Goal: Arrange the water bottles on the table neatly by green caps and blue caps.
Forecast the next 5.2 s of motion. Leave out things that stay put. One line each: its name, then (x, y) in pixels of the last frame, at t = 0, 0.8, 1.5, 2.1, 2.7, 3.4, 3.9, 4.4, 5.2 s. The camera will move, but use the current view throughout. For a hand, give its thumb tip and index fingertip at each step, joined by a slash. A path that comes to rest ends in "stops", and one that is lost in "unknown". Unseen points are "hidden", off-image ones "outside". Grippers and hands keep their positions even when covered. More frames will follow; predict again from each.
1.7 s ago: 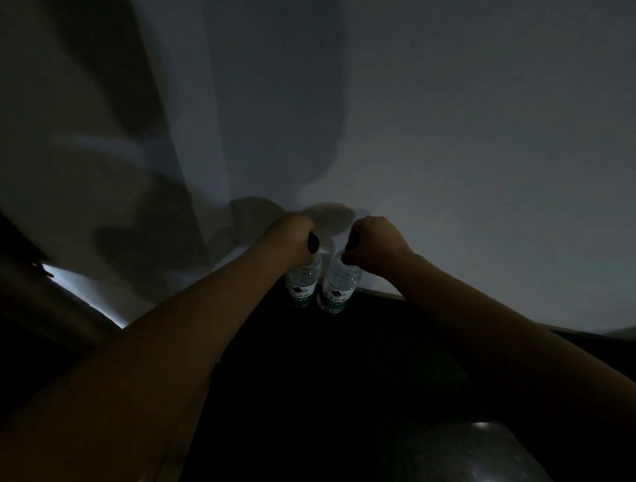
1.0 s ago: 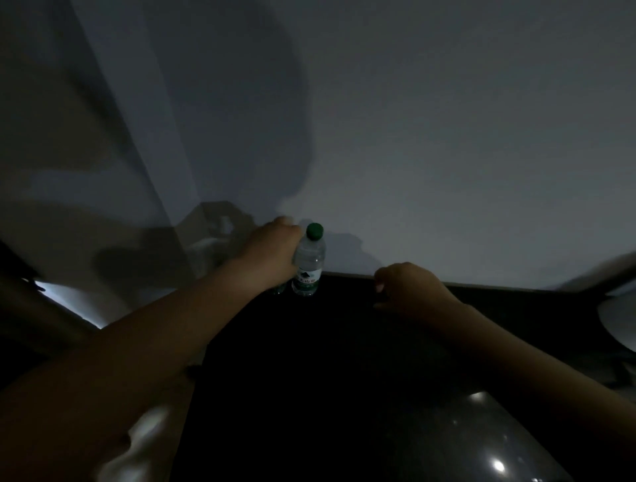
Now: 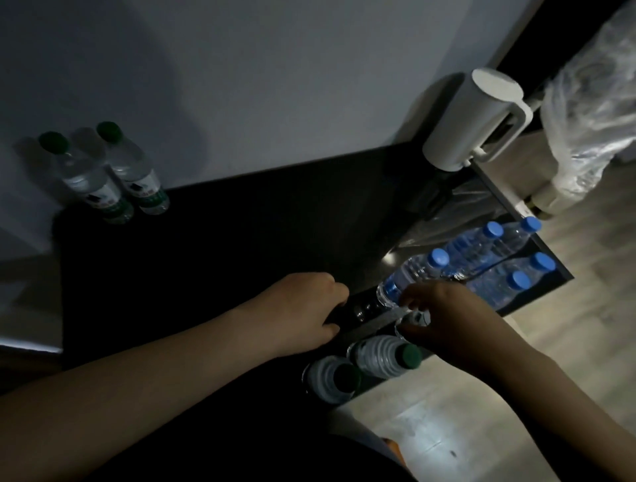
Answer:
green-capped water bottle: (383, 357) (381, 356) (340, 263) (222, 183) (159, 160) (163, 158) (176, 155) stops
green-capped water bottle: (332, 379) (348, 379) (265, 273) (165, 235) (129, 233) (131, 219) (173, 185) (215, 149) (211, 153)
left hand: (346, 323)/(349, 302) (368, 388)/(358, 369) (271, 258)/(264, 247) (160, 205)/(147, 195) (115, 197)/(103, 193) (118, 183)/(108, 180) (170, 148)/(161, 146) (217, 119)/(209, 115) (214, 121)/(206, 122)
right hand: (396, 321)/(391, 299) (396, 354)/(399, 342) (354, 249)/(341, 233) (224, 153)/(210, 146) (153, 128)/(138, 124) (169, 127)/(138, 111) (254, 168)/(246, 154) (292, 171)/(284, 160) (292, 168)/(283, 154)

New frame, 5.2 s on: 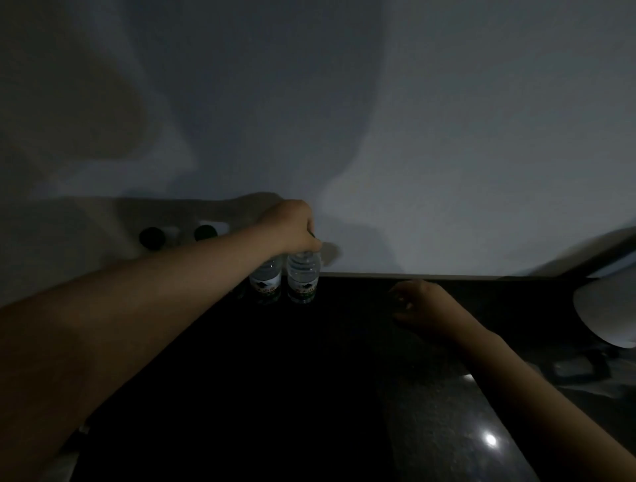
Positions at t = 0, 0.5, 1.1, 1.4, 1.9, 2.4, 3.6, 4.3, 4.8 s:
green-capped water bottle: outside outside outside outside outside outside (351, 289) (338, 275) (342, 270)
blue-capped water bottle: outside outside outside outside outside outside (287, 409) (280, 384) (302, 362)
left hand: (318, 244)/(308, 242) (339, 297)/(336, 279) outside outside outside outside (293, 420)/(289, 396) (288, 375)/(285, 353) (313, 358)/(312, 338)
right hand: (393, 315)/(387, 289) (439, 381)/(429, 350) outside outside outside outside (362, 266)/(354, 246) (348, 251)/(341, 235) (367, 255)/(361, 216)

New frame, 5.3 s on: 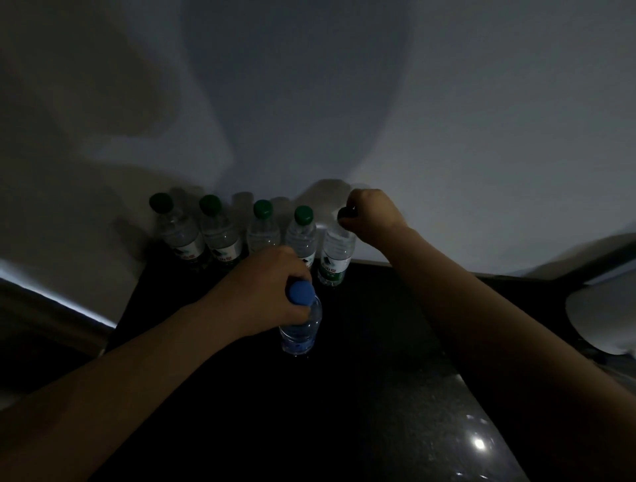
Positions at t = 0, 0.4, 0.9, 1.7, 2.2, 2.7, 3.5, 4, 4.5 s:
blue-capped water bottle: (301, 321) (305, 306) (375, 278) (383, 258) (386, 260) stops
blue-capped water bottle: outside outside outside outside outside outside outside outside (515, 481)
left hand: (310, 310)/(311, 292) (314, 299)/(315, 286) (388, 262)/(384, 246) (398, 242)/(386, 230) (406, 240)/(394, 225) (495, 370)/(491, 339) outside outside outside
right hand: (344, 213)/(352, 209) (346, 224)/(354, 196) (439, 298)/(443, 284) (446, 305)/(450, 283) (463, 317)/(467, 292) (589, 478)/(588, 440) outside outside outside

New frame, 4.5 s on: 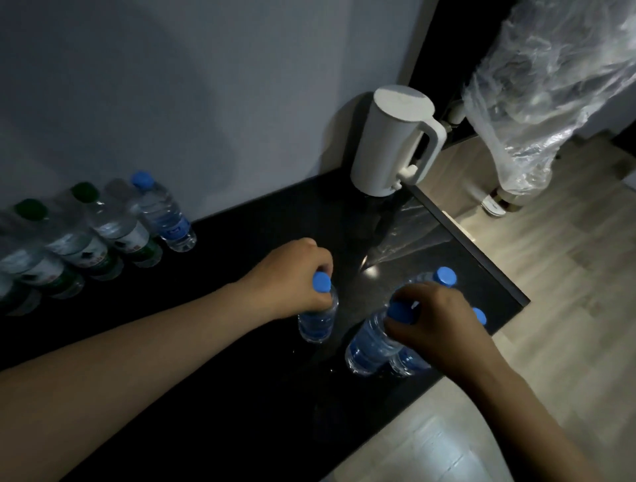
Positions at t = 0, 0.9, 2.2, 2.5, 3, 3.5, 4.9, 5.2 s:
blue-capped water bottle: (377, 340) (223, 212) (201, 199) stops
blue-capped water bottle: (318, 311) (174, 311) (171, 277) (221, 237) (249, 194) (239, 192) (233, 190) (235, 189)
left hand: (329, 298)/(327, 284) (140, 292)/(133, 274) (148, 247)/(143, 235) (209, 208)/(208, 197) (250, 166)/(245, 154) (242, 165)/(235, 154) (233, 166)/(233, 156) (233, 167)/(233, 154)
right hand: (386, 322)/(385, 304) (215, 185)/(209, 174) (238, 194)/(234, 175) (295, 220)/(297, 211) (319, 227)/(317, 218) (311, 224)/(308, 214) (314, 226)/(311, 214) (324, 235)/(321, 221)

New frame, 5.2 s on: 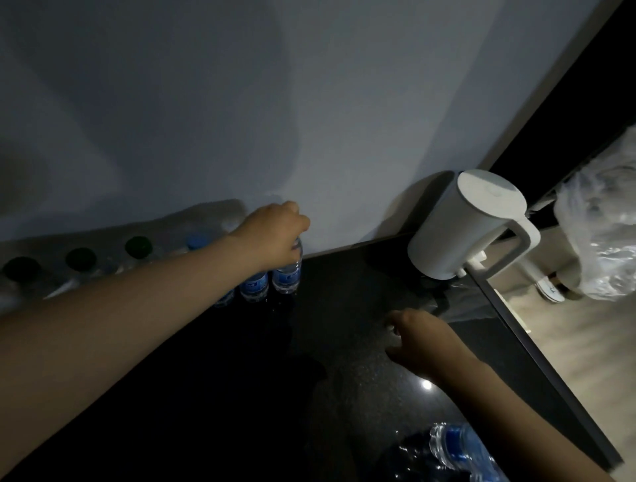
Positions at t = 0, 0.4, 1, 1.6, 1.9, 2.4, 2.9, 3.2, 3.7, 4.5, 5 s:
blue-capped water bottle: hidden outside outside outside outside outside (464, 446) (405, 368) (345, 266) (321, 249) (317, 250)
blue-capped water bottle: (464, 450) (464, 450) (464, 450) (464, 450) (471, 444) (440, 437) (345, 370) (302, 342) (273, 329) (262, 318) (264, 316)
left hand: (297, 247)/(299, 231) (341, 375)/(353, 343) outside/(426, 473) outside/(524, 444) (560, 481)/(552, 439) (505, 449)/(484, 433) (367, 383)/(378, 374) (316, 340)/(328, 332) (275, 315)/(287, 303) (265, 300)/(273, 288) (267, 298)/(277, 287)
right hand: (384, 343)/(381, 322) (438, 450)/(432, 401) outside outside outside outside (501, 458)/(501, 423) (423, 354)/(421, 326) (357, 250)/(349, 233) (330, 230)/(318, 217) (326, 233)/(308, 212)

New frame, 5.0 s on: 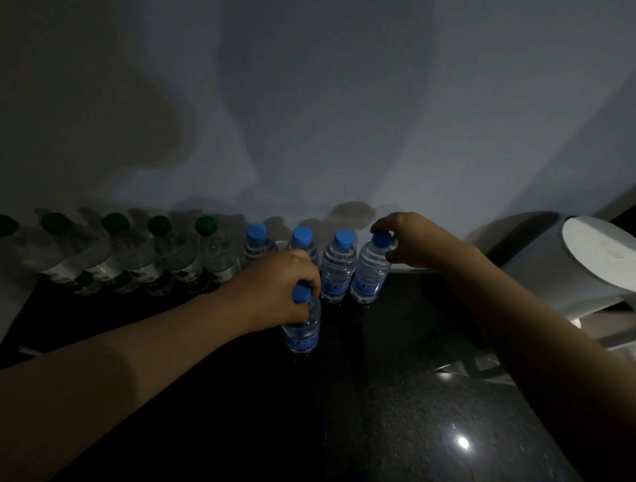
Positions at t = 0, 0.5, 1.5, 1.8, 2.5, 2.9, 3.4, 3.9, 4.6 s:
blue-capped water bottle: (301, 321) (341, 314) (412, 272) (410, 271) (410, 280) (415, 269) stops
left hand: (306, 308)/(318, 299) (360, 298)/(374, 291) (436, 254)/(445, 249) (433, 254)/(443, 249) (446, 260)/(452, 241) (457, 394)/(479, 358) outside outside outside
right hand: (385, 253)/(371, 227) (440, 322)/(432, 304) (468, 384)/(460, 366) (471, 387)/(460, 368) (477, 411)/(467, 381) outside outside outside outside

